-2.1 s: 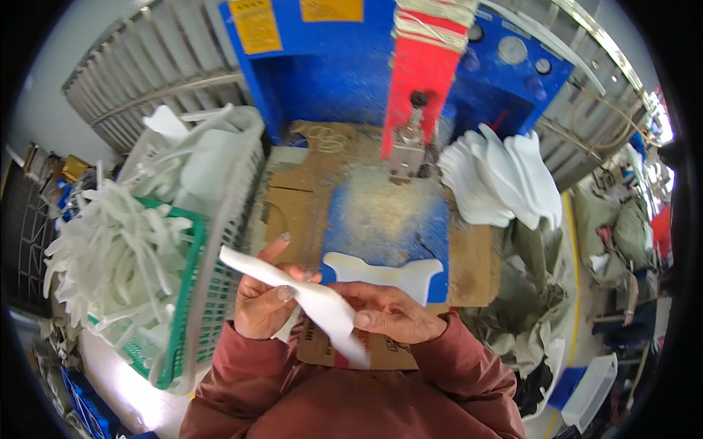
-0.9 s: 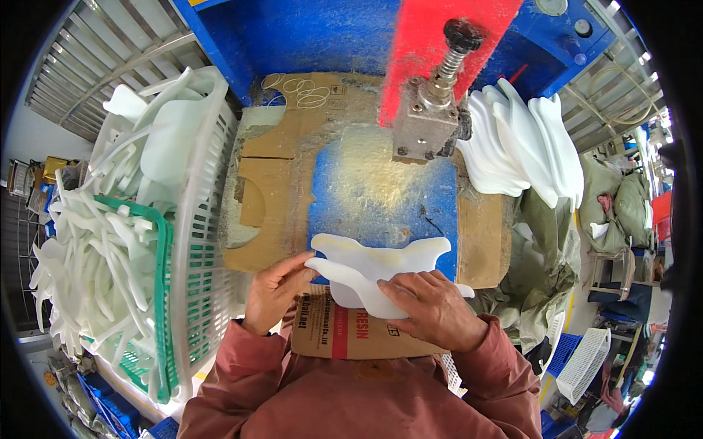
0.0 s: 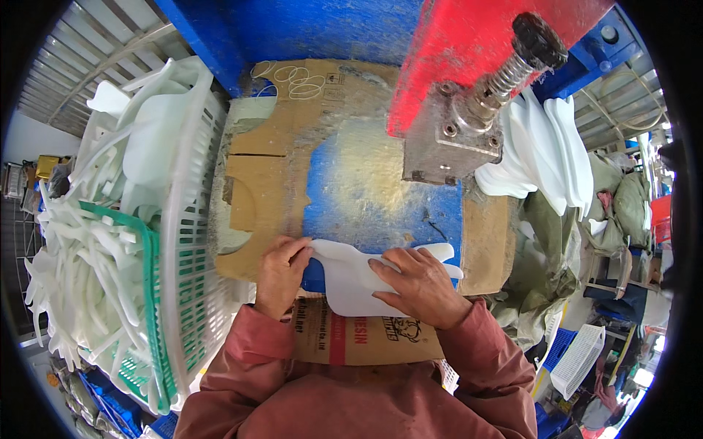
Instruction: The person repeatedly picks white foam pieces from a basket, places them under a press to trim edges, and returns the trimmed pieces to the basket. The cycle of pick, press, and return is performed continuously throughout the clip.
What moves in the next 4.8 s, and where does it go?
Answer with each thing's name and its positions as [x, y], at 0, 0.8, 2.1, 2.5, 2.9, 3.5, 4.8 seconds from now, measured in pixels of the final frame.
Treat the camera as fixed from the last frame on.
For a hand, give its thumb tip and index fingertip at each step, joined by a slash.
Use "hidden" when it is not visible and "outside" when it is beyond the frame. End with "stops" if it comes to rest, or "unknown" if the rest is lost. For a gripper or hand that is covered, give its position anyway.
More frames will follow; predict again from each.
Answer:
white contoured foam strip: [373, 267] [374, 266] [379, 266] [369, 259] [372, 259] [373, 259] [381, 249]
flat white winged foam sheet: [362, 290] [368, 290] [379, 292] [385, 286] [374, 281] [374, 283] [390, 281]
left hand: [308, 251]/[308, 240] [306, 249]/[303, 236] [362, 266]/[367, 253] [396, 282]/[405, 261] [403, 279]/[411, 261] [403, 280]/[411, 261] [372, 264]/[384, 241]
right hand: [382, 296]/[376, 267] [383, 285]/[378, 266] [424, 255]/[422, 249] [428, 255]/[428, 245] [443, 262]/[445, 253] [444, 254]/[446, 248] [423, 235]/[427, 230]

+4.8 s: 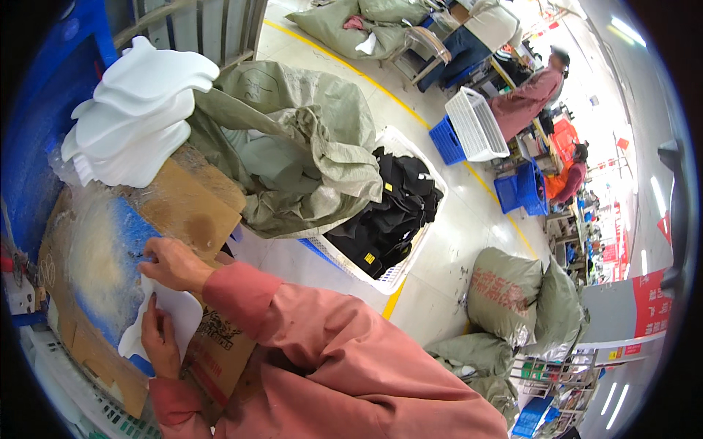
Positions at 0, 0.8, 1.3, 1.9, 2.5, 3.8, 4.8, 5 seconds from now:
white contoured foam strip: [147, 305] [168, 356] [87, 368] hidden hidden hidden hidden hidden
flat white winged foam sheet: [170, 316] [177, 360] [95, 369] hidden hidden hidden hidden hidden
flat white winged foam sheet: hidden hidden hidden [129, 79] [144, 83] [135, 356] [97, 360] [97, 353]
left hand: [163, 316]/[150, 295] [180, 371]/[167, 346] [91, 409]/[76, 388] unknown
right hand: [146, 267]/[151, 257] [187, 334]/[170, 334] [138, 358]/[113, 346] [160, 124]/[158, 93] [181, 61]/[177, 56] [133, 296]/[129, 285] [89, 299]/[81, 285] [90, 294]/[82, 280]

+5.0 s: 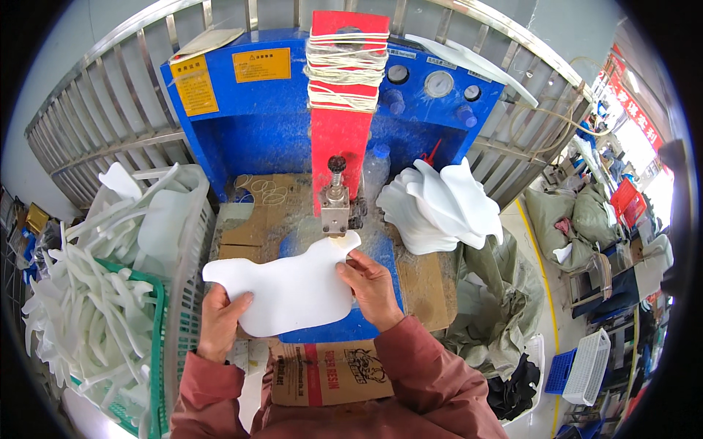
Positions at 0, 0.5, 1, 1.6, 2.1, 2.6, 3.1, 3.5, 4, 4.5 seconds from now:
flat white winged foam sheet: [290, 292] [309, 278] [330, 269] [320, 260] [344, 267] [363, 272] [382, 282] [391, 288] [344, 325] [344, 325]
left hand: [248, 296]/[246, 273] [263, 278]/[263, 257] [287, 271]/[290, 251] [276, 254]/[277, 235] [299, 265]/[301, 243] [320, 267]/[322, 247] [343, 275]/[345, 252] [353, 283]/[353, 261] [217, 278]/[213, 261] [167, 244]/[153, 225]
right hand: [339, 267]/[335, 252] [356, 256]/[354, 246] [383, 249]/[380, 235] [372, 240]/[369, 229] [398, 250]/[392, 239] [416, 259]/[411, 248] [435, 271]/[430, 262] [440, 280]/[432, 274] [409, 309]/[409, 311] [408, 322]/[407, 314]

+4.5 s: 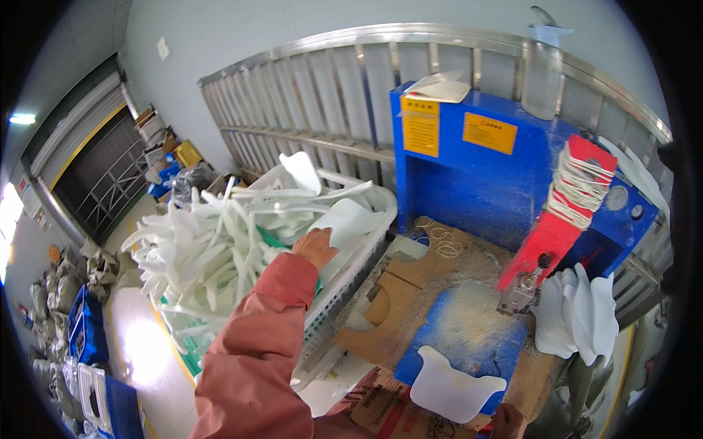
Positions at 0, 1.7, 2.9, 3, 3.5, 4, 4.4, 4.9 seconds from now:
flat white winged foam sheet: [453, 391] [453, 391] [453, 391] [453, 391] [433, 401] stops
white contoured foam strip: hidden [328, 336] [440, 407] [443, 403] [445, 391] [442, 388] [441, 386] [448, 384]
left hand: [331, 251]/[323, 228] [264, 360]/[301, 342] [398, 387]/[407, 376] [402, 381]/[410, 370] [411, 366]/[419, 357] [409, 364]/[416, 356] [413, 361]/[419, 354] [434, 377]/[451, 366]
right hand: [497, 414]/[500, 407] outside [432, 430]/[446, 403] [433, 426]/[446, 400] [437, 409]/[448, 388] [434, 405]/[444, 386] [439, 400]/[446, 388] [445, 400]/[452, 384]

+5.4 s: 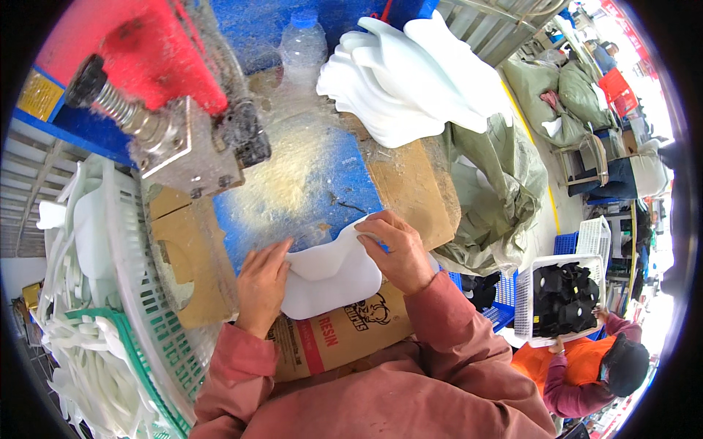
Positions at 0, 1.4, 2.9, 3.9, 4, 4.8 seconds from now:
flat white winged foam sheet: [327, 284] [327, 274] [327, 262] [322, 265] [326, 273] [314, 284]
white contoured foam strip: [316, 262] [317, 254] [312, 238] [306, 241] [308, 249] [311, 277]
left hand: [284, 264]/[288, 240] [336, 259]/[341, 241] [305, 243]/[305, 224] [297, 244]/[294, 214] [291, 246]/[289, 216] [296, 294]/[296, 260]
right hand: [364, 240]/[360, 230] [376, 236]/[375, 229] [351, 210]/[357, 204] [343, 226]/[347, 218] [344, 238]/[347, 229] [348, 291]/[345, 262]

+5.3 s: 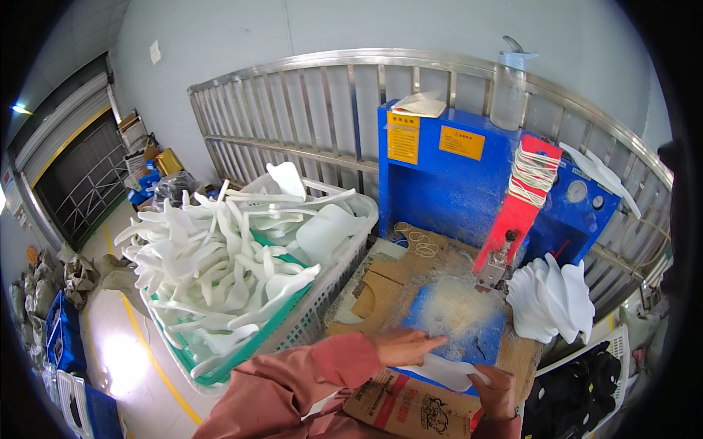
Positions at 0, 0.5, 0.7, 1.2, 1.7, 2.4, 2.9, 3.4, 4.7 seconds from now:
flat white winged foam sheet: [448, 375] [419, 335] [401, 322] [407, 305] [414, 329] [416, 332] [413, 335] [412, 334] [398, 306]
white contoured foam strip: [448, 367] [433, 322] [416, 307] [420, 290] [426, 316] [425, 319] [422, 323] [422, 326] [415, 292]
bunch of padded white foam pieces: hidden hidden hidden hidden [288, 205] [257, 179] [257, 155] [276, 206] [281, 209]
left hand: [419, 363]/[439, 342] [383, 323]/[385, 304] [377, 323]/[380, 312] [370, 303]/[368, 271] [272, 234]/[272, 193] [250, 200]/[254, 183] [244, 187]/[249, 162] [260, 219]/[256, 205] [264, 205]/[260, 202]
right hand: [471, 378]/[474, 370] [476, 352]/[475, 344] [464, 339]/[460, 324] [459, 326]/[453, 313] [462, 341]/[455, 336] [461, 340]/[457, 333] [459, 346]/[456, 336] [457, 348]/[455, 340] [453, 322]/[446, 308]

